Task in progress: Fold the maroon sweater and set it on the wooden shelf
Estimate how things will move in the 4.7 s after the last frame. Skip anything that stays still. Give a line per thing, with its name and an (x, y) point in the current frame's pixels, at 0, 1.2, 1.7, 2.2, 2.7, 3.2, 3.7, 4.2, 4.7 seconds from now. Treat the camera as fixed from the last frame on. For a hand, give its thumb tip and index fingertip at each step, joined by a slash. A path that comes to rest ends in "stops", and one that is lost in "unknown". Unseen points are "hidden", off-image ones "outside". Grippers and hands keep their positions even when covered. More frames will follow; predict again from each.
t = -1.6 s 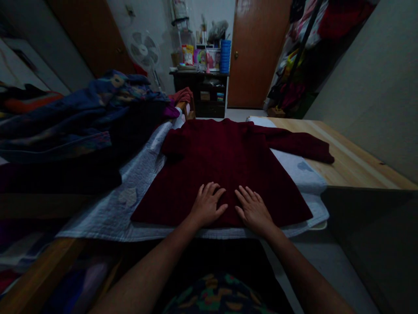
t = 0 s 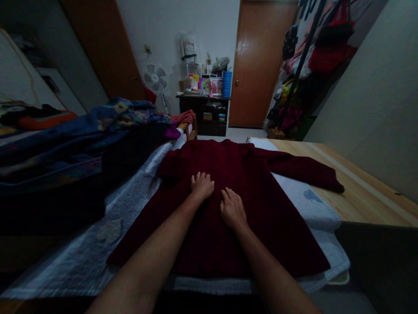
left hand: (213, 182)/(210, 178) (209, 175)/(206, 167) (211, 174)/(214, 167) (209, 174)/(203, 167) (213, 175)/(215, 168) stops
right hand: (223, 202)/(222, 191) (220, 172)/(219, 165) (219, 174)/(220, 166) (228, 173)/(235, 168) (222, 174)/(218, 168) (222, 174)/(221, 166) (225, 174)/(220, 172) (220, 173)/(217, 166) (216, 160)/(216, 155)

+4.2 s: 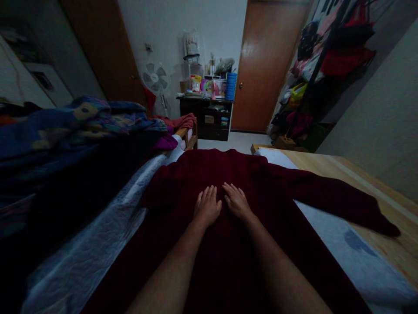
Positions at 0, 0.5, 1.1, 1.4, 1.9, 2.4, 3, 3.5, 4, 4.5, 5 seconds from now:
right hand: (226, 196)/(221, 187) (220, 178)/(221, 171) (226, 164)/(230, 159) (229, 162)/(235, 158) (232, 166)/(236, 162) (231, 177)/(236, 171) (226, 184)/(224, 177) (220, 190)/(220, 181) stops

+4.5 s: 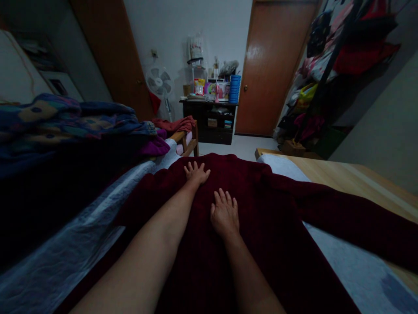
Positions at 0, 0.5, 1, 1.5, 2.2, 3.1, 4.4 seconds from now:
left hand: (210, 170)/(203, 164) (217, 172)/(217, 168) (220, 173)/(217, 167) (208, 176)/(200, 169) (206, 197)/(203, 187) (202, 219)/(205, 203) (208, 279)/(208, 245)
right hand: (213, 205)/(214, 192) (213, 205)/(215, 192) (213, 205)/(215, 192) (213, 205)/(215, 192) (213, 205)/(215, 192) (214, 205)/(219, 192) (221, 258)/(224, 233)

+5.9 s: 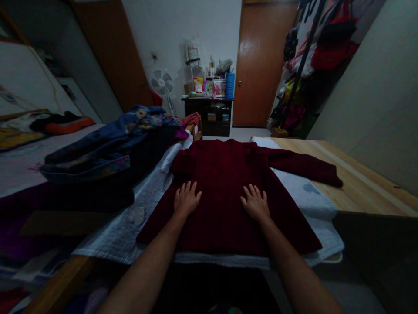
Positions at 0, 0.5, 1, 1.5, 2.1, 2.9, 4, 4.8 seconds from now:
left hand: (200, 193)/(195, 183) (209, 201)/(210, 192) (222, 212)/(223, 198) (220, 214)/(224, 205) (223, 221)/(226, 205) (223, 208)/(219, 194) (212, 195)/(208, 185) (195, 193)/(196, 193)
right hand: (242, 198)/(245, 187) (242, 198)/(245, 188) (243, 209)/(244, 196) (229, 215)/(228, 201) (236, 221)/(236, 205) (236, 221)/(235, 205) (228, 199)/(231, 188) (237, 203)/(241, 191)

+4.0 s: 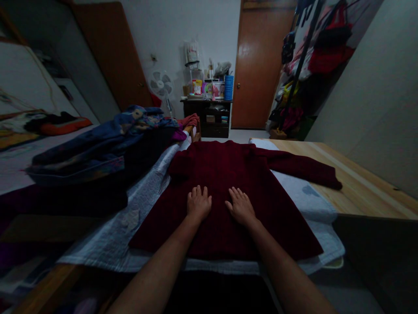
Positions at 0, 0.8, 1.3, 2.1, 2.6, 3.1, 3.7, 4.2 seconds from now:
left hand: (210, 197)/(205, 187) (192, 196)/(193, 195) (191, 196)/(189, 196) (191, 194)/(190, 194) (197, 194)/(201, 189) (201, 199)/(200, 194) (200, 205)/(198, 200) (230, 205)/(229, 195)
right hand: (226, 201)/(229, 189) (235, 205)/(239, 193) unknown

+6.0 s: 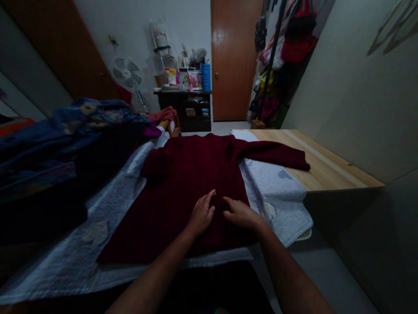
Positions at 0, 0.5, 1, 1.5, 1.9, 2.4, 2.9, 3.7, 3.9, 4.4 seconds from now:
maroon sweater: (198, 188) (199, 189) (199, 187) (201, 185) (201, 185) (198, 187) (197, 187) (190, 188) stops
left hand: (213, 207)/(216, 191) (232, 194)/(235, 190) (232, 190)/(234, 183) (232, 190)/(234, 181) (220, 173)/(217, 167) (204, 168)/(196, 160) (190, 153)/(189, 141) (158, 176)/(152, 165) (151, 178)/(146, 166) (200, 182)/(206, 176)
right hand: (226, 212)/(222, 197) (254, 173)/(250, 170) (283, 160)/(279, 161) (279, 147)/(276, 145) (230, 151)/(225, 150) (219, 187)/(216, 186) (224, 200)/(222, 195) (217, 206)/(211, 199) (217, 208)/(210, 202) (212, 214)/(216, 207)

